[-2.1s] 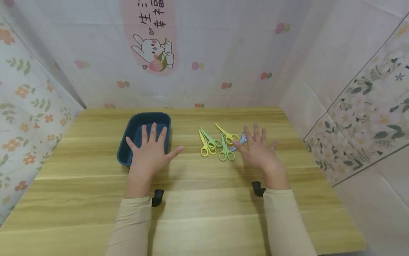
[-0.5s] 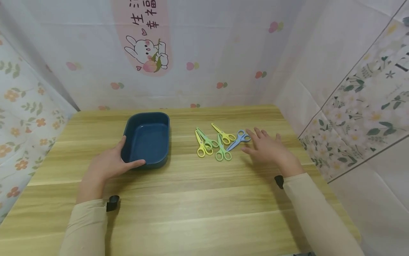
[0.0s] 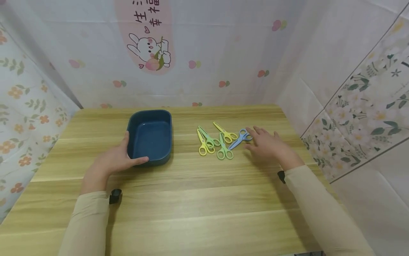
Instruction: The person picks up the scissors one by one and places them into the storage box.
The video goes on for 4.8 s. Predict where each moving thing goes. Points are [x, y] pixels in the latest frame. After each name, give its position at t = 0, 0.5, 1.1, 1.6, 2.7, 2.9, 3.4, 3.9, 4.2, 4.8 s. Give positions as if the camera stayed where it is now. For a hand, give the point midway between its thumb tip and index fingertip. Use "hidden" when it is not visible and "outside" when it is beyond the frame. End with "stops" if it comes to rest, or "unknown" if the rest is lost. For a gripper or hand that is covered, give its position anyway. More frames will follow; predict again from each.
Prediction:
light blue scissors: [240, 139] [240, 139] [241, 139] [244, 143] [241, 143] [240, 139] [235, 130] [220, 124] [207, 122] [174, 123]
right hand: [247, 136] [246, 134] [249, 139] [257, 151] [249, 148] [248, 145] [241, 137] [227, 131] [214, 128] [182, 131]

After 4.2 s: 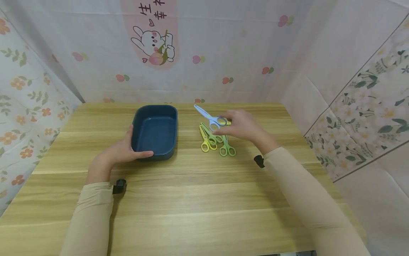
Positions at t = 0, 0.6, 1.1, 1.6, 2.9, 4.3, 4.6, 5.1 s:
light blue scissors: [210, 118] [178, 119] [160, 125] [159, 140] [160, 147] stops
right hand: [217, 125] [185, 127] [168, 131] [165, 144] [182, 129] [228, 156] stops

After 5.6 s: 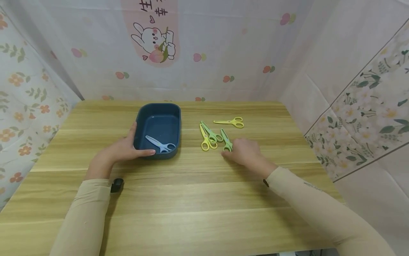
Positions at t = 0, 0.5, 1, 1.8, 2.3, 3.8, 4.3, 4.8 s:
light green scissors: [228, 142] [230, 136] [228, 125] [202, 108] [180, 105] [160, 132] stops
right hand: [232, 154] [236, 147] [234, 135] [208, 118] [185, 113] [167, 137] [165, 126] [171, 119]

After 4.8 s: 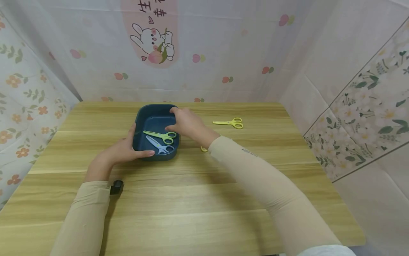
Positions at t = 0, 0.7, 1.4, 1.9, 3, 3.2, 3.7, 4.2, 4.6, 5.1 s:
right hand: [170, 120] [185, 109] [211, 106] [234, 115] [241, 130] [241, 131] [239, 125] stops

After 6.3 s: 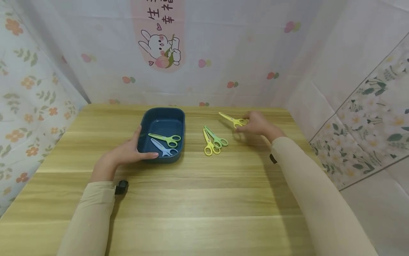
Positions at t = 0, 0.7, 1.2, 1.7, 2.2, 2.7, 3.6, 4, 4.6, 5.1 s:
yellow scissors: [233, 121] [211, 104] [182, 107] [165, 128] [161, 138] [159, 139] [160, 144] stops
right hand: [241, 124] [217, 112] [192, 118] [174, 138] [167, 147] [164, 148] [167, 141] [171, 137] [172, 132] [181, 126]

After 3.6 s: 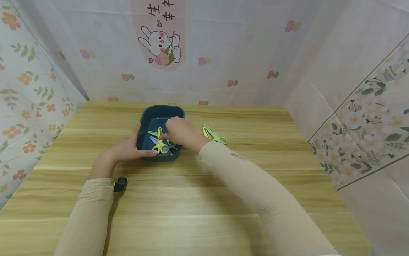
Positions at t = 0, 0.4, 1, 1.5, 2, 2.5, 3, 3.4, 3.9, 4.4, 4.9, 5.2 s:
right hand: [166, 139] [171, 135] [172, 130] [181, 125] [192, 123] [207, 123] [214, 125] [218, 132] [220, 139] [221, 144] stops

